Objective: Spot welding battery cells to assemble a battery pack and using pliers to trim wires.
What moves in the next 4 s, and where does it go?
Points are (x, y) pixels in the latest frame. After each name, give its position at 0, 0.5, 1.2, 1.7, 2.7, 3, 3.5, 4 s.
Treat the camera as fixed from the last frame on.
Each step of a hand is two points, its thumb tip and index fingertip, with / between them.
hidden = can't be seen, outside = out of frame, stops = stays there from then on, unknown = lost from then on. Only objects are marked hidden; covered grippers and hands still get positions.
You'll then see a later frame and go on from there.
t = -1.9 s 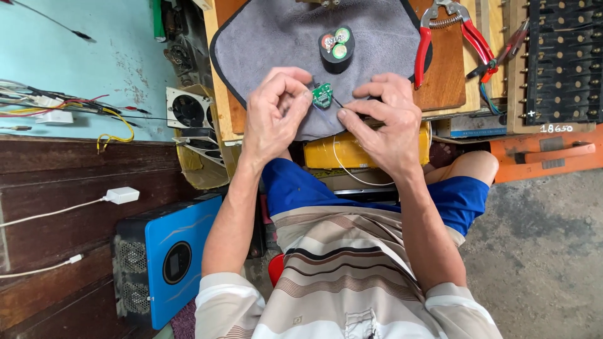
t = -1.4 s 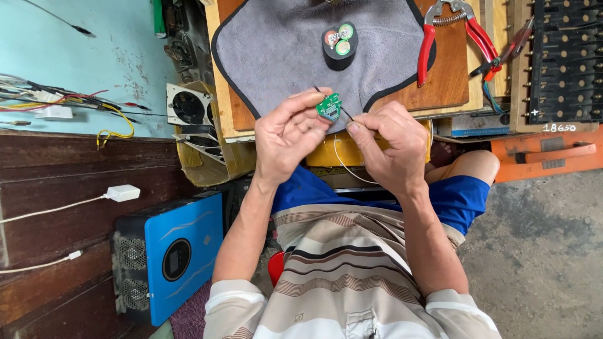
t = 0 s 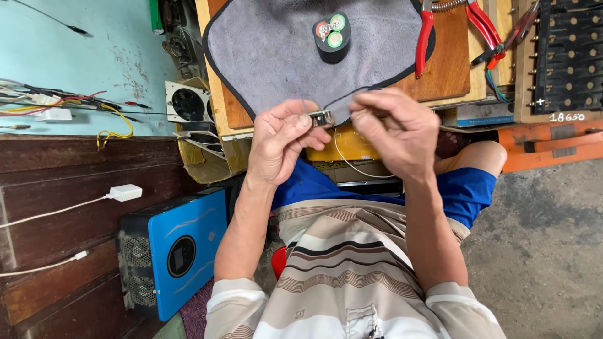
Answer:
small green circuit board with wires: (320, 119) (335, 132) (361, 97) (344, 98) (335, 106) (336, 101) (333, 82) (321, 87)
left hand: (307, 121)/(315, 110) (326, 139)/(329, 126) (321, 76)/(315, 54) (338, 117)/(328, 83) (322, 110)/(320, 100) (329, 110)/(322, 101) (326, 90)/(316, 76) (316, 94)/(305, 77)
right hand: (354, 114)/(355, 97) (337, 140)/(340, 124) (367, 102)/(374, 79) (352, 103)/(358, 77) (345, 115)/(349, 94) (347, 104)/(349, 84) (353, 82)/(344, 68) (356, 96)/(354, 76)

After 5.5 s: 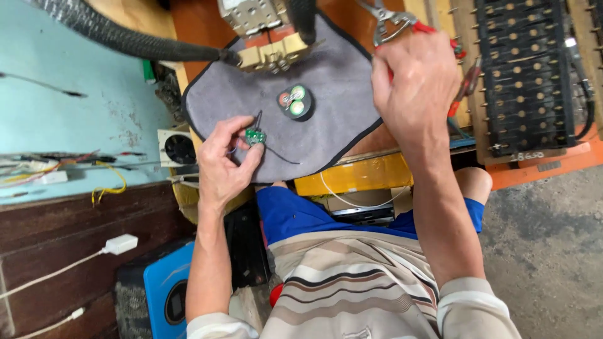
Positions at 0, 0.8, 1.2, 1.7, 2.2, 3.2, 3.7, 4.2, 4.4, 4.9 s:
left hand: (258, 143)/(251, 120) (262, 147)/(249, 119) (263, 148)/(249, 120) (259, 130)/(262, 126) (299, 118)/(294, 107) stops
right hand: (381, 50)/(380, 54) (329, 42)/(323, 28) (340, 28)/(338, 17) (315, 95)/(310, 93) (311, 98)/(305, 96) (308, 104)/(305, 104) (301, 105)/(310, 91) (303, 100)/(311, 99) (314, 97)/(310, 96) (306, 97)/(311, 93)

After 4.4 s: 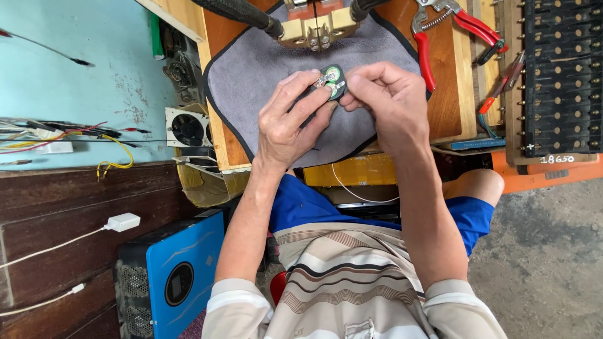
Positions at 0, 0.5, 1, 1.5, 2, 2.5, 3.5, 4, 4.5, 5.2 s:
black three-cell battery pack: (331, 82) (330, 83) (330, 83) (330, 83) (328, 82) (327, 59) (325, 62) (320, 57) stops
left hand: (331, 100)/(328, 91) (332, 101)/(329, 88) (333, 101)/(328, 89) (333, 100)/(323, 85) (335, 102)/(330, 90) (328, 81)/(326, 68) (323, 70)/(316, 58) (319, 68)/(296, 67) (322, 68)/(299, 53) (323, 67)/(297, 51)
right hand: (349, 80)/(344, 79) (339, 80)/(344, 76) (340, 79)/(346, 76) (339, 77)/(345, 78) (341, 79)/(347, 77) (338, 58)/(334, 47) (333, 51)/(332, 35) (329, 50)/(328, 33) stops

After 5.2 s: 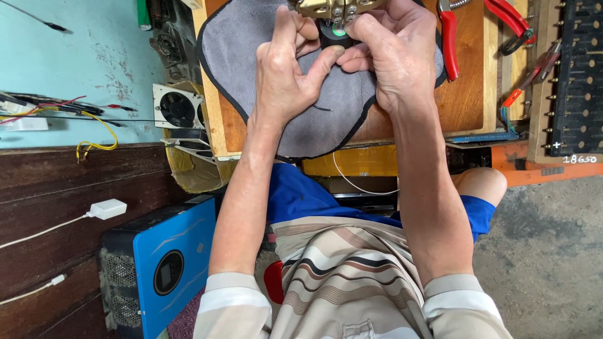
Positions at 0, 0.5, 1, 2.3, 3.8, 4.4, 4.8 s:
left hand: (340, 45)/(313, 24) (339, 46)/(310, 29) (338, 44)/(309, 41) (343, 46)/(313, 14) (341, 45)/(319, 14) (341, 45)/(319, 14) (337, 43)/(319, 8)
right hand: (350, 25)/(347, 5) (349, 24)/(347, 5) (349, 25)/(346, 9) (344, 44)/(344, 17) (341, 42)/(343, 10) stops

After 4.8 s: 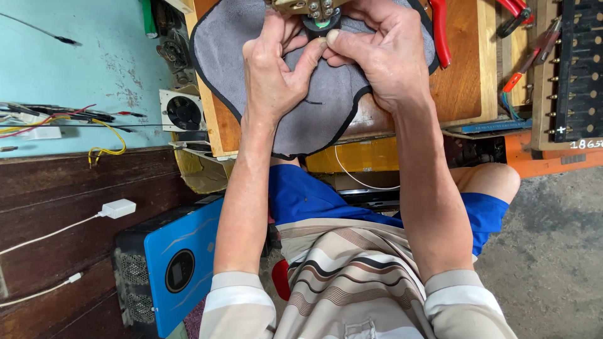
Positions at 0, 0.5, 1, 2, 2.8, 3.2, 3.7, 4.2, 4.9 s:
black three-cell battery pack: (321, 24) (328, 40) (331, 52) stops
left hand: (323, 37)/(301, 3) (333, 63)/(315, 29) (318, 84)/(314, 19) (158, 39)/(146, 21) unknown
right hand: (327, 35)/(327, 3) (329, 69)/(332, 24) (331, 87)/(346, 13) (374, 60)/outside (392, 51)/(376, 44) (408, 43)/(400, 24) (418, 61)/(404, 48) (566, 200)/(550, 200) unknown

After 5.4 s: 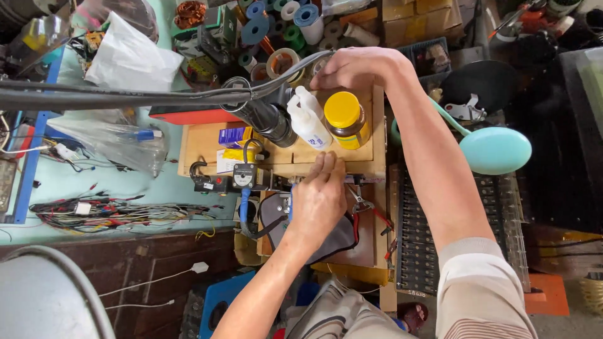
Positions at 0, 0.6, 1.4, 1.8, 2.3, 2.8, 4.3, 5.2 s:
small green circuit board with wires: (287, 232) (287, 232) (287, 232) (287, 232) (287, 232) (287, 232) (291, 236) (295, 249)
black three-cell battery pack: (311, 228) (311, 228) (311, 228) (311, 228) (311, 228) (311, 228) (347, 263) (363, 259)
right hand: (319, 86)/(322, 95) (314, 96)/(298, 98) (309, 96)/(288, 89) (306, 89)/(285, 88) unknown

